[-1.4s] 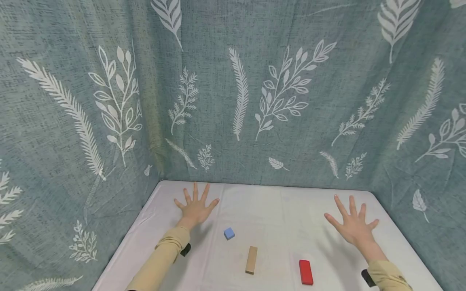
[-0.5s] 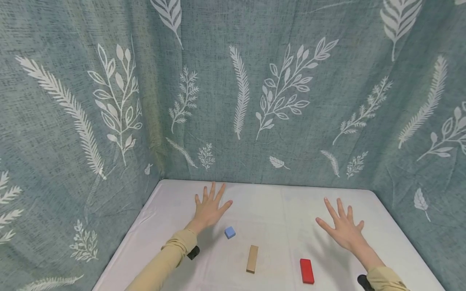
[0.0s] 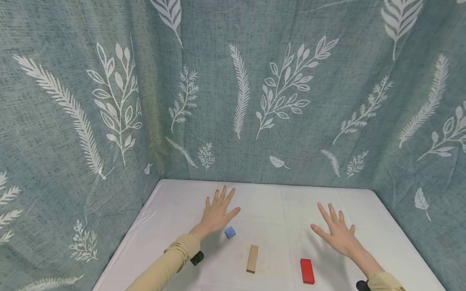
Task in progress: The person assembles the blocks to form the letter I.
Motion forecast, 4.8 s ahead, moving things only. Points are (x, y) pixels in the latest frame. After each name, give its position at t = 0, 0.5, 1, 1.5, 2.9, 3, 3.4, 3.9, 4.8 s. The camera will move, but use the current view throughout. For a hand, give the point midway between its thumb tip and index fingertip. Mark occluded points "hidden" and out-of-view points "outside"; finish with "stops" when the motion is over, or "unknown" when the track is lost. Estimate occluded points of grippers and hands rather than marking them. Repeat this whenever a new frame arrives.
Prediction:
left hand: (228, 196) (235, 202) (242, 209) (247, 220) (246, 246) (246, 247) (245, 250) (243, 252) (242, 254)
right hand: (303, 212) (300, 216) (297, 222) (296, 229) (292, 251) (292, 254) (292, 259) (292, 263) (294, 266)

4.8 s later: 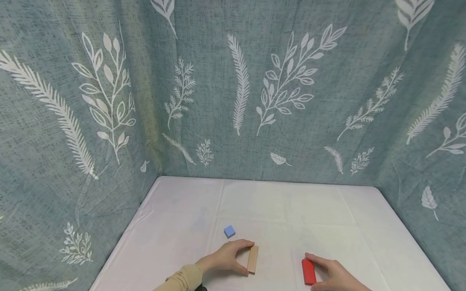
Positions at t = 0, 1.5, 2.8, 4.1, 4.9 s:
red rectangular block: (309, 272) (308, 270) (308, 256) (297, 250) (288, 256)
natural wood rectangular block: (253, 259) (253, 259) (254, 239) (257, 224) (257, 226)
left hand: (242, 254) (243, 254) (244, 233) (246, 221) (245, 222)
right hand: (295, 267) (295, 266) (296, 252) (285, 245) (276, 251)

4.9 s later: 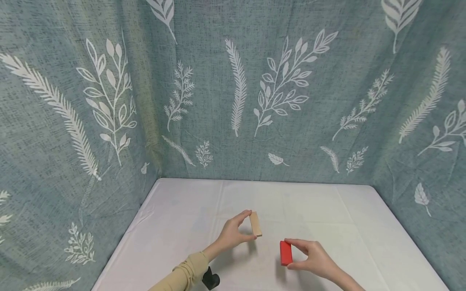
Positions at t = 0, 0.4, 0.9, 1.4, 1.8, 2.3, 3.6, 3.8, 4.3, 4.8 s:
red rectangular block: (286, 253) (282, 257) (279, 264) (279, 270) (277, 271) stops
right hand: (275, 248) (271, 252) (268, 259) (267, 265) (266, 267) (265, 269) (264, 270) (263, 269) (263, 268) (264, 263)

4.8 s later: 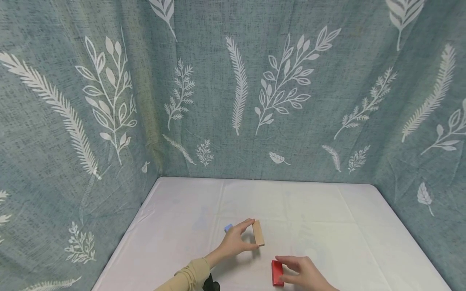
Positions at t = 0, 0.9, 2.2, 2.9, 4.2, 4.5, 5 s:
natural wood rectangular block: hidden (258, 236) (265, 232) (271, 229) (278, 239) (278, 242) (277, 244)
right hand: (265, 262) (267, 271) stops

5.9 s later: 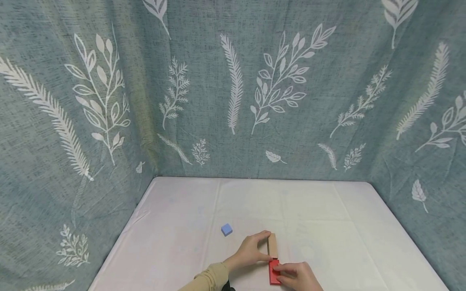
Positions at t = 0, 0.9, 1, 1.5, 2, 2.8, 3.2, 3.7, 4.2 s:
right hand: (264, 270) (264, 270) (264, 270) (264, 271) (264, 271) (262, 262) (263, 255) stops

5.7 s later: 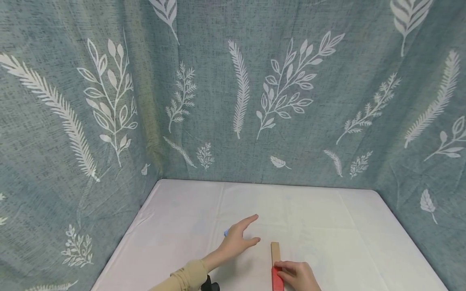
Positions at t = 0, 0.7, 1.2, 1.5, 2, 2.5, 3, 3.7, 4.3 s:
small blue cube: (226, 233) (226, 233) (226, 233) (226, 233) (230, 234) (230, 234) (230, 235) (234, 227) (241, 215)
left hand: (249, 223) (224, 219) (217, 227) (219, 230) (220, 232) (220, 233) (220, 233) (224, 225) (231, 212)

